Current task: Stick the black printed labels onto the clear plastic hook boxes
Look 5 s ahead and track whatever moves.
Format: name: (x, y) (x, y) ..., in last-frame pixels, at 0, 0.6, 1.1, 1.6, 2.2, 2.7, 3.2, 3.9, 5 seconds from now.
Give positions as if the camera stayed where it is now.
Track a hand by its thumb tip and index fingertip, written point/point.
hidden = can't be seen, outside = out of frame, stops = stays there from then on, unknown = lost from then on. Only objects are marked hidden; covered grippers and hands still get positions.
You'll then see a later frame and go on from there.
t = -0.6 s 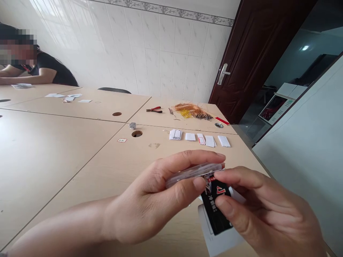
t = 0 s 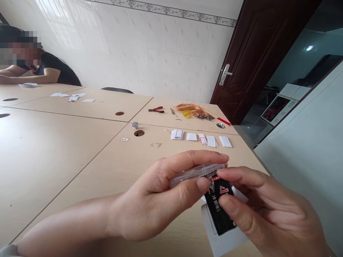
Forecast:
black printed label: (220, 204) (220, 204) (220, 204) (220, 204) (221, 206) (222, 209) (223, 211) (221, 209) (220, 207)
white label backing paper: (225, 236) (224, 237) (225, 238) (225, 239) (226, 242) (227, 246) (229, 248) (226, 244) (224, 241)
left hand: (218, 178)/(235, 163) (216, 179)/(232, 163) (216, 179)/(232, 163) (216, 179)/(231, 162) (222, 197)/(233, 168) (223, 193)/(232, 168) (220, 191)/(229, 167) (221, 187)/(228, 169) (220, 180)/(230, 169)
right hand: (214, 194)/(220, 175) (214, 196)/(220, 179) (214, 195)/(222, 178) (214, 193)/(222, 178) (214, 197)/(223, 182) (218, 193)/(223, 182) (216, 197)/(223, 184) (215, 197)/(220, 179) (214, 197)/(220, 180)

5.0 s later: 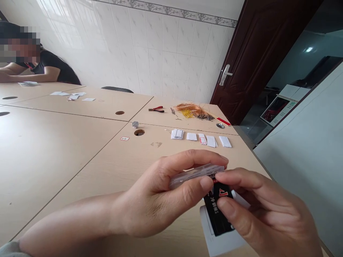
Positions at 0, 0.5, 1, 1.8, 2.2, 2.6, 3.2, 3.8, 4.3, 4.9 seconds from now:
white label backing paper: (223, 236) (222, 235) (222, 236) (222, 235) (223, 236) (226, 241) (228, 244) (227, 244) stops
left hand: (220, 178)/(229, 168) (217, 179)/(231, 167) (218, 177)/(229, 165) (218, 178)/(228, 166) (218, 182)/(227, 167) (220, 185)/(228, 168) (219, 183)/(228, 168) (217, 181)/(229, 166) (217, 180)/(226, 167) (216, 173)/(229, 167)
right hand: (214, 194)/(220, 178) (212, 196)/(223, 177) (218, 193)/(236, 183) (215, 195)/(218, 181) (214, 194)/(217, 178) (215, 195)/(222, 179) (215, 194)/(218, 179) (219, 195)/(219, 181) (215, 195)/(219, 180) (216, 197)/(224, 179)

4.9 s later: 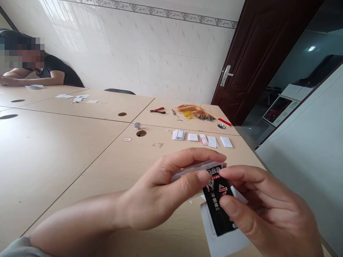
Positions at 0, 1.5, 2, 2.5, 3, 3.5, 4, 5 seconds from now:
clear plastic hook box: (198, 173) (197, 176) (196, 177) (195, 179) (198, 183) (201, 185) (203, 193) (207, 190)
black printed label: (220, 201) (216, 192) (212, 190) (208, 191) (212, 192) (211, 190) (207, 188) (208, 185)
white label backing paper: (224, 236) (219, 220) (217, 218) (219, 203) (225, 205) (225, 202) (226, 200) (232, 198)
left hand: (215, 171)/(229, 166) (219, 184)/(223, 160) (216, 168)/(212, 162) (212, 172)/(209, 163) (213, 176)/(214, 158) (220, 176)/(218, 169) (224, 185)/(217, 174) (221, 182)/(224, 167)
right hand: (216, 195)/(223, 176) (216, 184)/(217, 167) (224, 182)/(223, 164) (221, 186)/(232, 171) (221, 190)/(226, 171) (222, 183)/(228, 169) (224, 184)/(226, 168) (225, 178)/(228, 169)

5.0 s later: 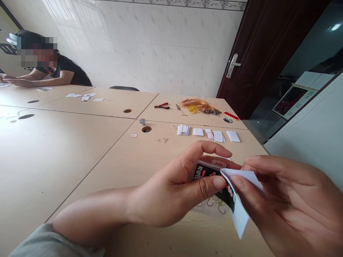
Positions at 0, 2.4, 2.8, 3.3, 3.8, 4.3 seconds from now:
clear plastic hook box: (213, 186) (191, 172) (195, 170) (201, 173) (202, 175) (212, 184)
black printed label: (214, 180) (192, 161) (195, 157) (203, 159) (204, 163) (213, 179)
white label backing paper: (240, 194) (241, 172) (246, 179) (255, 192) (264, 190) (275, 201)
left hand: (228, 178)/(231, 161) (212, 159)/(200, 141) (210, 153)/(200, 134) (210, 176)/(208, 136) (212, 177)/(209, 138) (225, 197)/(228, 154)
right hand: (232, 173)/(236, 164) (247, 168)/(270, 149) unknown

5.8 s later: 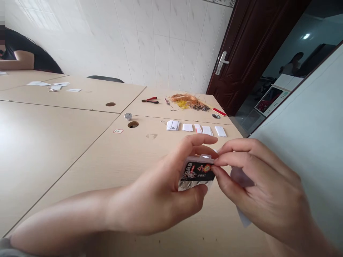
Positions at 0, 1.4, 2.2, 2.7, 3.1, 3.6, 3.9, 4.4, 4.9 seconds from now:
clear plastic hook box: (197, 176) (196, 172) (199, 169) (199, 170) (197, 171) (191, 177) (189, 176) (187, 168) (161, 129)
black printed label: (198, 171) hidden hidden hidden hidden hidden hidden (191, 154) (163, 124)
white label backing paper: (242, 187) (258, 186) (238, 182) (237, 183) (243, 186) (256, 201) (247, 209) (250, 190) (253, 208)
left hand: (207, 186)/(217, 143) (202, 171)/(206, 133) (196, 173)/(225, 139) (194, 178)/(226, 134) (198, 179)/(217, 132) (202, 162)/(203, 127) (194, 136)/(204, 127) (193, 131)/(200, 126) (165, 116)/(164, 114)
right hand: (221, 168)/(219, 172) (227, 168)/(223, 163) (218, 165)/(218, 161) (220, 166)/(217, 165) (224, 165)/(223, 172) (248, 154)/(245, 171) (237, 170)/(224, 166) (228, 172)/(222, 166) (227, 168)/(223, 173)

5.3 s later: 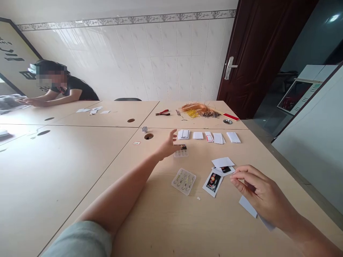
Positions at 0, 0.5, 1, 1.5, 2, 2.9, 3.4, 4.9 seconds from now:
clear plastic hook box: (181, 151) (178, 149) (174, 148) (174, 148) (174, 148) (174, 148) hidden hidden
black printed label: (182, 147) (178, 145) (174, 145) (174, 145) (174, 145) (174, 145) hidden hidden
white label backing paper: (266, 220) (270, 213) (243, 203) (216, 168) (211, 152) (209, 160) (209, 148) (219, 135)
left hand: (182, 142)/(180, 134) (180, 149)/(180, 140) (235, 200)/(226, 164) (219, 180)/(212, 150) (202, 161)/(201, 147) (201, 156)/(197, 148) (202, 148)/(198, 146) (192, 139)/(192, 139)
right hand: (233, 178)/(231, 184) (236, 170)/(234, 174) (225, 150)/(218, 147) (219, 132)/(210, 129) (220, 148)/(220, 144) (220, 178)/(208, 154) (213, 144)/(216, 145) (217, 140)/(220, 136)

